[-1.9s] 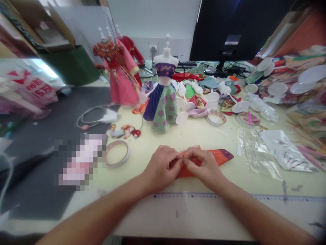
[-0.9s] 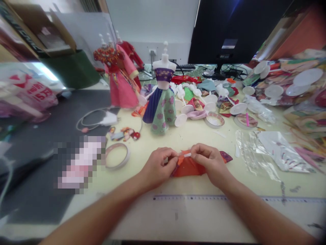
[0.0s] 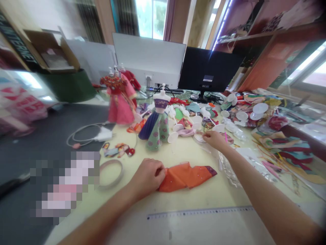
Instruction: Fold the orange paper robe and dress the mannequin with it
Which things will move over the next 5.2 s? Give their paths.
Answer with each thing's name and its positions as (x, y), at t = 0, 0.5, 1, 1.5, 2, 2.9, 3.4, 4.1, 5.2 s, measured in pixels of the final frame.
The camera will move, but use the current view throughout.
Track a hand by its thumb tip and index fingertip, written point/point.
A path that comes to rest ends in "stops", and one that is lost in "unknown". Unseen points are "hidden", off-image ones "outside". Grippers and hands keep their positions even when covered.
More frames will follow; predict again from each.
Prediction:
orange paper robe with purple cuffs: (182, 176) (183, 176) (181, 178) (176, 187) (176, 189) (179, 192) (181, 192) (184, 189) (185, 188)
left hand: (163, 170)/(162, 177) (163, 170)/(163, 177) (160, 171)/(160, 180) (157, 179)/(156, 185) (159, 179)/(156, 183) (160, 178)/(161, 175) (158, 179)/(156, 182) (161, 178)/(163, 176) (170, 178)/(172, 181)
right hand: (205, 137)/(204, 139) (205, 138)/(202, 138) (188, 153)/(185, 154) (178, 179)/(175, 183) (170, 176)/(169, 180) (172, 176)/(173, 180) (174, 175)/(174, 178) (175, 173)/(172, 173) (177, 172)/(175, 176)

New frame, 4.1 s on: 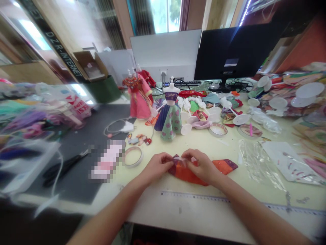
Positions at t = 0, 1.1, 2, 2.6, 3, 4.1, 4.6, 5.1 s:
orange paper robe with purple cuffs: (194, 175) (194, 174) (192, 170) (192, 169) stops
left hand: (173, 164)/(175, 162) (180, 163)/(182, 166) (178, 164)/(181, 159) (175, 160)/(180, 157) (174, 160)/(178, 153) (175, 158)/(177, 153) (173, 159)/(170, 147) (172, 162)/(169, 148)

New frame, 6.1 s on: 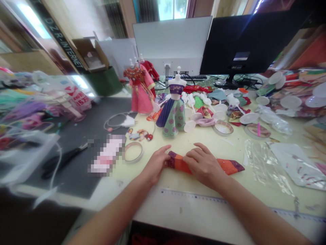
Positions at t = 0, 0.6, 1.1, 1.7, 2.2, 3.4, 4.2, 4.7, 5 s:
orange paper robe with purple cuffs: (196, 166) (195, 166) (195, 166) (195, 166) (195, 166) (198, 166) (200, 176) stops
left hand: (173, 157)/(173, 145) (171, 157)/(172, 145) (170, 157)/(171, 145) (174, 154)/(170, 143) (177, 156)/(173, 142) (171, 168)/(172, 153) (182, 167)/(179, 168) (183, 163)/(182, 165) (186, 161)/(186, 161)
right hand: (191, 159)/(185, 163) (191, 159)/(185, 162) (189, 160)/(182, 161) (191, 162)/(182, 161) (183, 158)/(184, 160) (225, 174)/(219, 169) (213, 170)/(211, 172) (195, 162)/(191, 161) (197, 160)/(193, 162)

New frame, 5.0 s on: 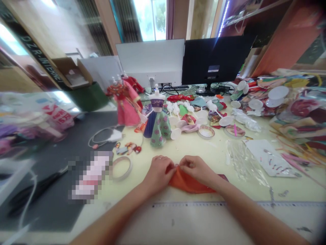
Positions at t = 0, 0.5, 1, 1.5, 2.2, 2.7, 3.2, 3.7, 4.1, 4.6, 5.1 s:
left hand: (174, 169)/(174, 170) (176, 165)/(177, 169) (175, 170)/(177, 171) (174, 169)/(176, 173) (175, 167)/(176, 169) (176, 167)/(176, 170) (175, 167)/(176, 170) (174, 167)/(175, 171) (174, 167)/(175, 171) (173, 166)/(176, 163) (176, 168)/(177, 172)

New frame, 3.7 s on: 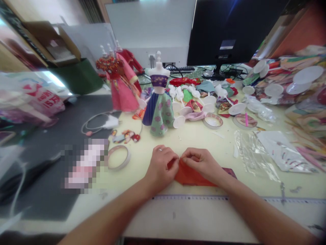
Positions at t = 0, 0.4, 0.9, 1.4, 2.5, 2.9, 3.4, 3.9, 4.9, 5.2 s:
left hand: (176, 160)/(178, 163) (177, 159)/(178, 163) (176, 157)/(179, 154) (179, 160)/(180, 165) (178, 159)/(179, 162) (180, 160)/(180, 164) (180, 160)/(181, 164) (178, 159)/(179, 163) stops
right hand: (186, 159)/(184, 163) (186, 159)/(184, 162) (186, 158)/(185, 161) (185, 160)/(185, 164) (189, 158)/(185, 160) (186, 160)/(182, 162) (186, 159)/(183, 163) (189, 157)/(188, 162) (220, 119)/(216, 121) (221, 119)/(215, 119)

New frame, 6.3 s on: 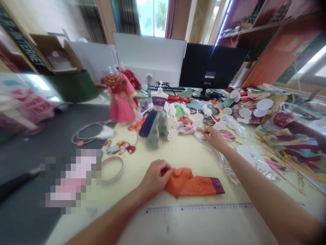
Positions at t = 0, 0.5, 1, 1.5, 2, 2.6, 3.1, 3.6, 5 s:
orange paper robe with purple cuffs: (188, 184) (185, 186) (184, 187) (185, 188) (183, 191) (184, 192) (186, 188) (188, 187) (187, 186)
left hand: (171, 170)/(172, 174) (172, 170)/(174, 174) (173, 170)/(174, 174) (171, 170)/(174, 172) (169, 171)/(172, 173) (173, 173)/(173, 176) (177, 168)/(179, 169) (181, 171)/(183, 171) (177, 169)/(176, 171)
right hand: (206, 134)/(202, 134) (184, 170)/(175, 168) (178, 171)/(177, 175) (181, 171)/(180, 176) (185, 179)/(183, 182) (186, 180)/(184, 184) (186, 173)/(182, 177) (188, 172)/(184, 174) (186, 170)/(188, 178)

